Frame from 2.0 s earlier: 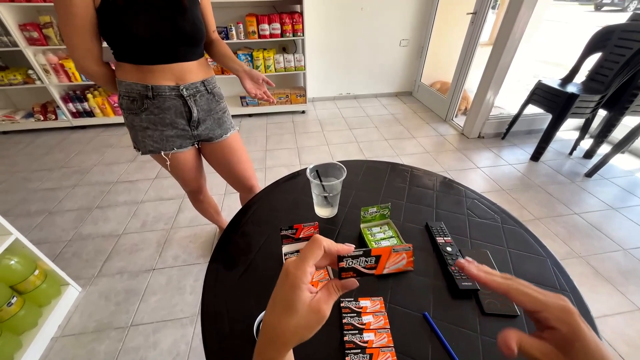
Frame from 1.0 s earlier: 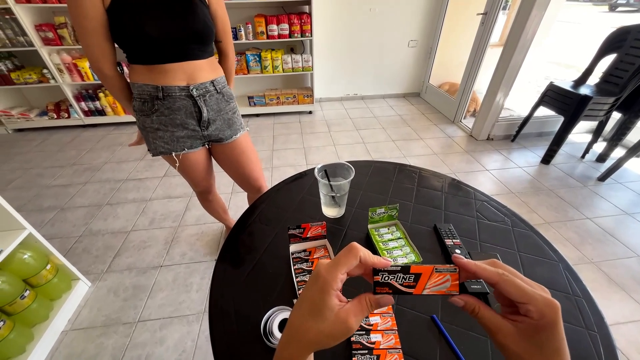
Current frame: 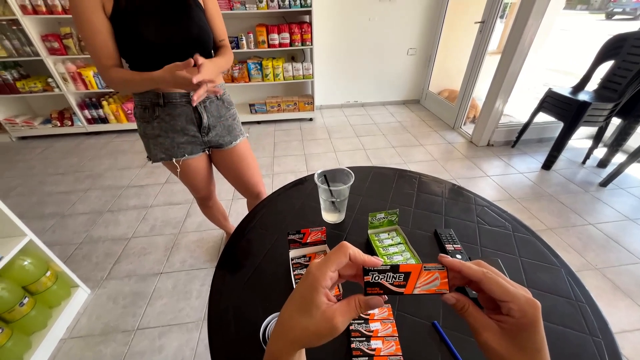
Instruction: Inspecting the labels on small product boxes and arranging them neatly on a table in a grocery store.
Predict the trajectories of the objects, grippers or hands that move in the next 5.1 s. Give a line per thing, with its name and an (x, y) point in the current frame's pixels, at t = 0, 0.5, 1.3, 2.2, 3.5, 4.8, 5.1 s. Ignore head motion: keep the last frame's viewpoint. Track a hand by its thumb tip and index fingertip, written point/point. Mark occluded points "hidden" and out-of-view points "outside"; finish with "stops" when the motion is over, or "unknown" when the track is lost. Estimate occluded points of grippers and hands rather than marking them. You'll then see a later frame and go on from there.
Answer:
left hand: (384, 299)/(378, 268) (375, 300)/(378, 267) (373, 298)/(379, 265) (381, 286)/(377, 248) (376, 279)/(374, 248) (410, 301)/(406, 265) (408, 306)/(404, 271)
right hand: (444, 295)/(443, 258) (445, 295)/(444, 257) (442, 295)/(440, 259) (445, 291)/(444, 256) (446, 288)/(445, 256) (425, 294)/(432, 257) (431, 302)/(437, 264)

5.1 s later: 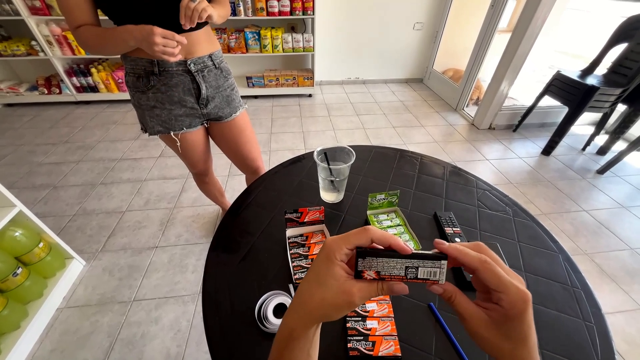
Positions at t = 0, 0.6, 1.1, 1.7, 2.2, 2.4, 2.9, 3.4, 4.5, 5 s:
orange and black Topline gum pack: (401, 266) (417, 256) (410, 256) stops
left hand: (409, 290)/(407, 254) (382, 277)/(380, 238) (372, 271)/(372, 232) (370, 268)/(373, 232) (371, 271)/(372, 234) stops
right hand: (431, 285)/(439, 247) (452, 272)/(458, 231) (448, 272)/(450, 233) stops

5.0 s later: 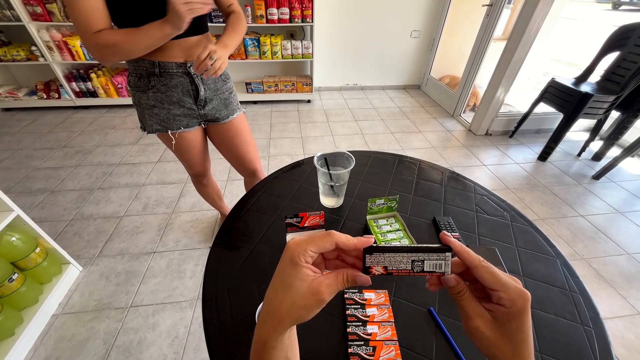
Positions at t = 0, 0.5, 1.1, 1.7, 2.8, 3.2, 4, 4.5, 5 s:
orange and black Topline gum pack: (407, 261) (407, 260) (406, 260) (406, 260) (406, 259) (406, 256) (399, 268) (392, 268) (386, 272)
left hand: (370, 279)/(371, 244) (370, 278)/(371, 242) (370, 276)/(371, 242) (370, 276)/(371, 241) (371, 275)/(371, 240) (370, 262)/(372, 229) (399, 274)/(408, 246) (409, 293)/(405, 256) (362, 291)/(358, 260)
right hand: (445, 276)/(446, 237) (444, 277)/(444, 238) (444, 277)/(445, 237) (444, 276)/(445, 238) (444, 276)/(444, 237) (446, 278)/(445, 242) (414, 293)/(421, 255) (413, 285)/(423, 251) (406, 291)/(402, 266)

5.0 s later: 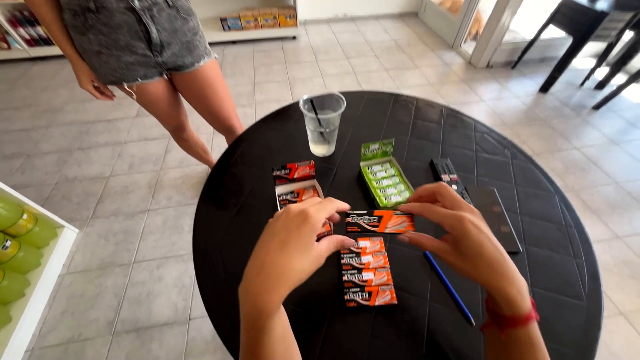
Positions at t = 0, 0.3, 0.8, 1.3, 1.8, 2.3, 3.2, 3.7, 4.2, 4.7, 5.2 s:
orange and black Topline gum pack: (298, 195) (298, 195) (298, 195) (298, 195) (298, 195) (298, 195) (302, 197) (299, 195) (299, 177) (372, 219) (400, 212)
left hand: (355, 243)/(350, 210) (331, 220)/(324, 202) (313, 215)/(310, 206) (309, 210)/(306, 197) (302, 208)/(302, 197) (301, 206)/(299, 191) (298, 206)/(300, 193) (295, 206)/(301, 193) (310, 181)/(311, 175) (385, 213)/(390, 197) (382, 242)/(381, 202)
right hand: (402, 239)/(398, 212) (382, 249)/(379, 230) (375, 254)/(374, 235) (376, 253)/(374, 237) (373, 248)/(373, 231) (375, 242)/(373, 228) (374, 242)/(373, 226) (375, 241)/(374, 226) (380, 229)/(378, 210) (398, 232)/(401, 196) (429, 234)/(447, 204)

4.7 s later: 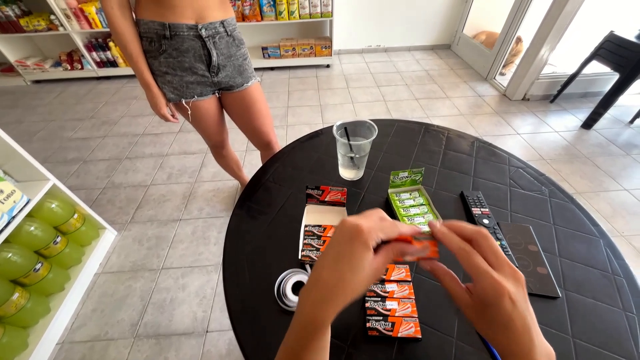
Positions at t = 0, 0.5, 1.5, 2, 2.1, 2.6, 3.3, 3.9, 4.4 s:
orange and black Topline gum pack: (408, 248) (430, 253) (447, 262) (445, 258) (444, 257) (443, 258) (442, 241) (444, 241) (440, 244)
left hand: (415, 244)/(420, 228) (412, 273)/(412, 233) (399, 266)/(400, 231) (395, 264)/(398, 230) (394, 261)/(398, 229) (387, 259)/(397, 233) (389, 245)/(392, 214) (393, 250)/(391, 210) (386, 249)/(391, 215)
right hand: (426, 265)/(432, 228) (460, 269)/(479, 241) (494, 287)/(523, 246) (493, 278)/(511, 246) (494, 276)/(509, 246) (492, 271)/(504, 241) (488, 255)/(500, 221) (490, 256)/(498, 224) (487, 261)/(492, 227)

